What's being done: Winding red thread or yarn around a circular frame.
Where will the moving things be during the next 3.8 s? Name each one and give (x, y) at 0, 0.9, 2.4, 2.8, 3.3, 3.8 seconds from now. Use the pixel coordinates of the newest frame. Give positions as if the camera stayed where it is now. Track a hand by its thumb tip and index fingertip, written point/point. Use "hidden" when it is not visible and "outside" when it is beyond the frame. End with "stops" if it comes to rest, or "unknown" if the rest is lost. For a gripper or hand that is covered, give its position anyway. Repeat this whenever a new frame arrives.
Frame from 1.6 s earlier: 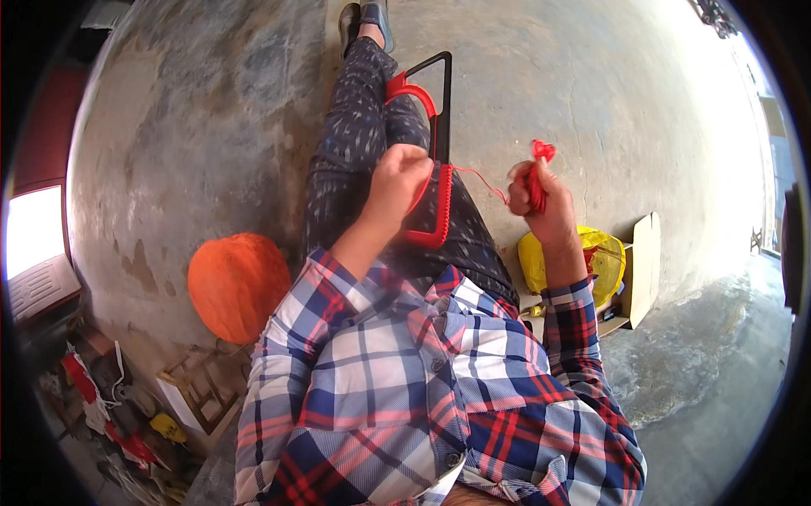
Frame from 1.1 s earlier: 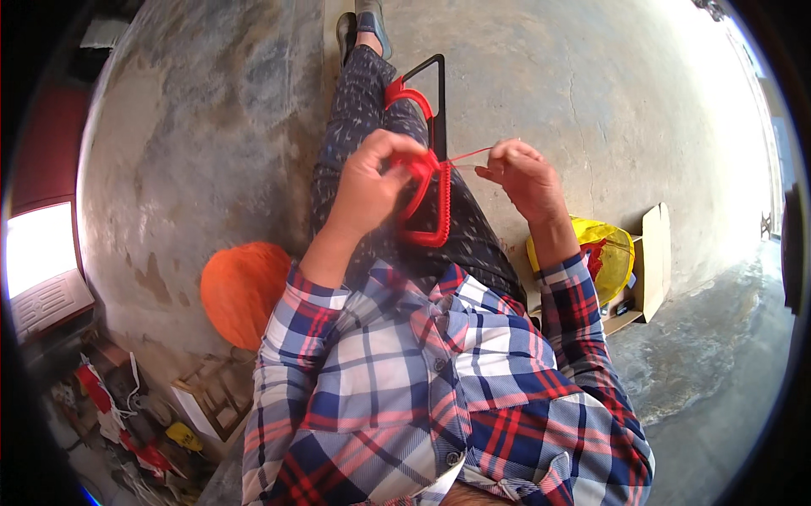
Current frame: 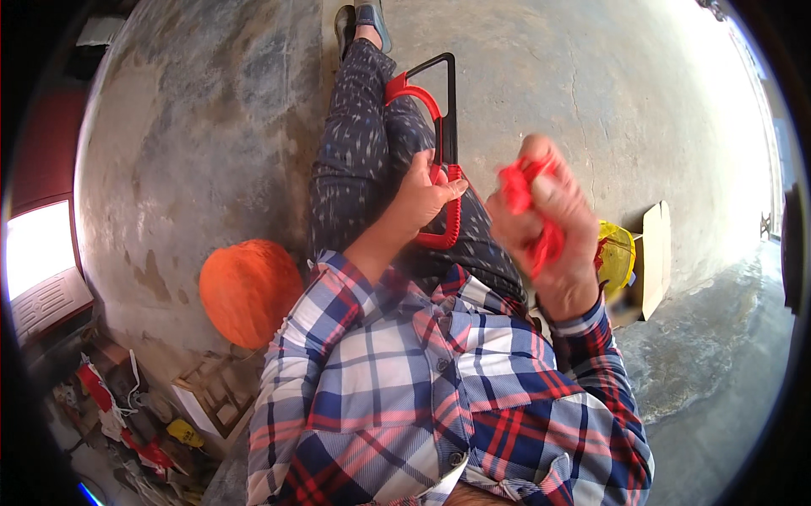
red and black frame with inner ring: (422, 149) (405, 94) (330, 207) (336, 203) (334, 202) (323, 202)
bundle of red thread: (530, 209) (479, 234) (443, 191) (575, 126) (471, 187) (464, 181)
left hand: (468, 182)/(446, 153) (508, 178)/(464, 102) (397, 232)/(393, 210) (409, 223)/(410, 201) (425, 209)/(418, 226) (392, 168)/(388, 180)
right hand: (564, 156)/(552, 160) (491, 243)/(483, 233) (437, 202)/(441, 193) (581, 104)/(572, 104) (453, 193)/(453, 208) (445, 172)/(439, 193)

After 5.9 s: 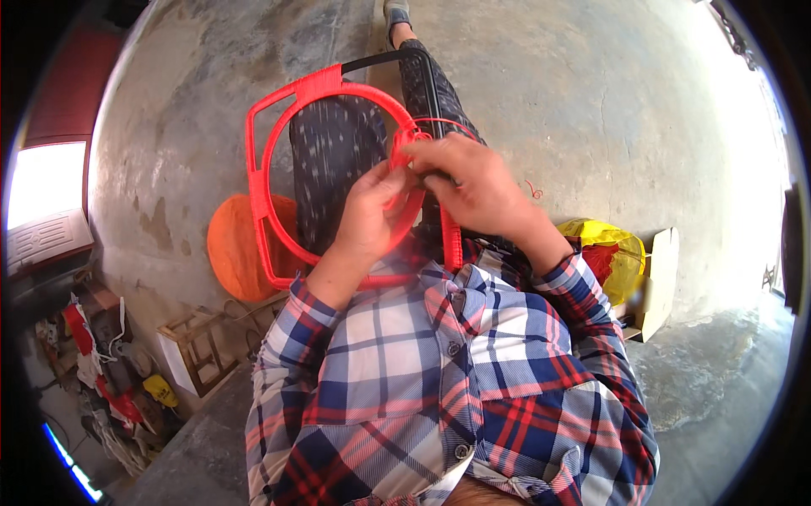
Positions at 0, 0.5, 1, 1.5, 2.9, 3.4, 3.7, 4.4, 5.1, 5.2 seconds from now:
bundle of red thread: (404, 148) (407, 168) (564, 200) (488, 170) hidden (432, 162) (544, 170) (518, 179) (510, 227) (507, 227)
left hand: (385, 155)/(412, 167) (402, 191)/(411, 165) (416, 185)/(423, 163) (421, 192)/(415, 189) (422, 184)/(425, 182) (392, 166)/(399, 172) (395, 158)/(406, 149) (412, 182)/(430, 180) (412, 192)/(416, 195) (410, 190)/(411, 190)
right hand: (433, 168)/(422, 153) (430, 192)/(424, 183) (583, 164)/(569, 169) (468, 181)/(476, 174) (430, 208)/(422, 170) (431, 183)/(426, 158) (551, 165)/(539, 156) (500, 179)/(510, 196) (491, 235)/(500, 249) (488, 235)/(499, 248)

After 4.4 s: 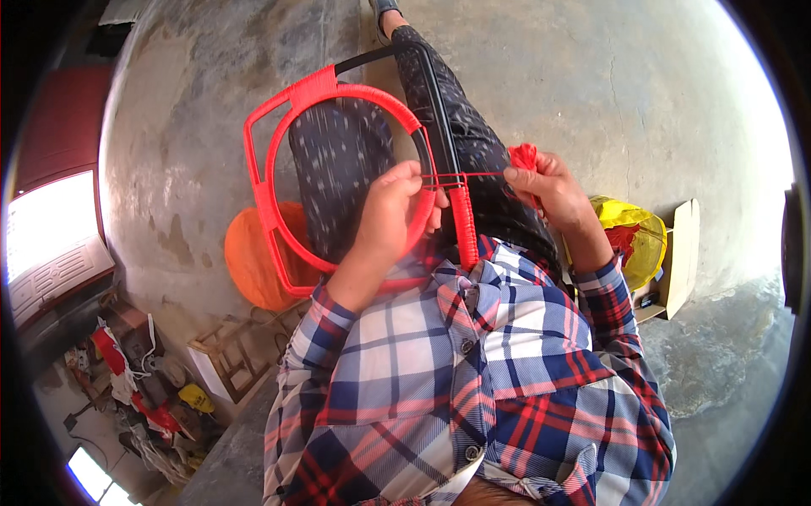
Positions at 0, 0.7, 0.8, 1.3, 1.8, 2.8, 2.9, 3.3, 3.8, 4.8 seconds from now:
bundle of red thread: (525, 167) (521, 217) (518, 216) (482, 133) (399, 162) (491, 174) (502, 171) (650, 167) (641, 162) (465, 164)
left hand: (416, 181)/(434, 177) (418, 190)/(422, 193) (415, 189)/(417, 189) (409, 169)/(427, 166) (419, 182)/(423, 158) (431, 195)/(424, 192) (429, 194)/(422, 191) (420, 178)/(424, 175) (410, 176)/(419, 171) (390, 165)/(401, 173)
right hand: (505, 169)/(518, 186) (502, 227)/(513, 240) (500, 226)/(512, 239) (488, 139)/(473, 119) (454, 194)/(457, 180) (477, 193)/(477, 188) (484, 180)/(485, 174) (667, 137)/(656, 133) (652, 149)/(644, 141) (482, 167)/(481, 151)

